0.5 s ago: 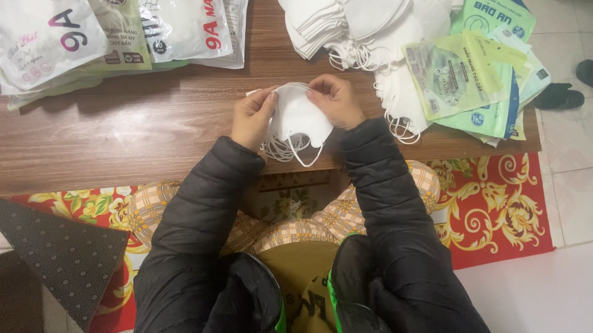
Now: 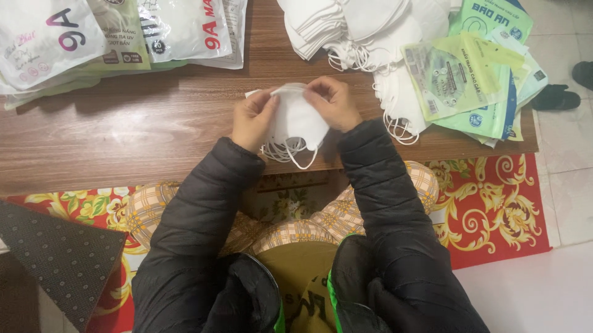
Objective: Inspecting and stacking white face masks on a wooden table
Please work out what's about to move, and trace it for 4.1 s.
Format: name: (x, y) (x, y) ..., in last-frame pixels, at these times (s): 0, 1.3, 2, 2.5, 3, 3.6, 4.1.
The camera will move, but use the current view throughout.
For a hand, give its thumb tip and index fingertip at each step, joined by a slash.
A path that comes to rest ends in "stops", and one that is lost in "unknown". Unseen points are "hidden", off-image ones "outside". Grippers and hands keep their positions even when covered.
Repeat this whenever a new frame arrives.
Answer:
stack of white face masks: (296, 116) (291, 102) (274, 125) (276, 106) (271, 98) (300, 129) (299, 130)
left hand: (277, 97)/(279, 87) (257, 83)/(254, 84) (262, 102)/(263, 97) (260, 84)/(263, 78) (253, 75)/(255, 73) (275, 106)/(280, 96) (283, 105)/(290, 100)

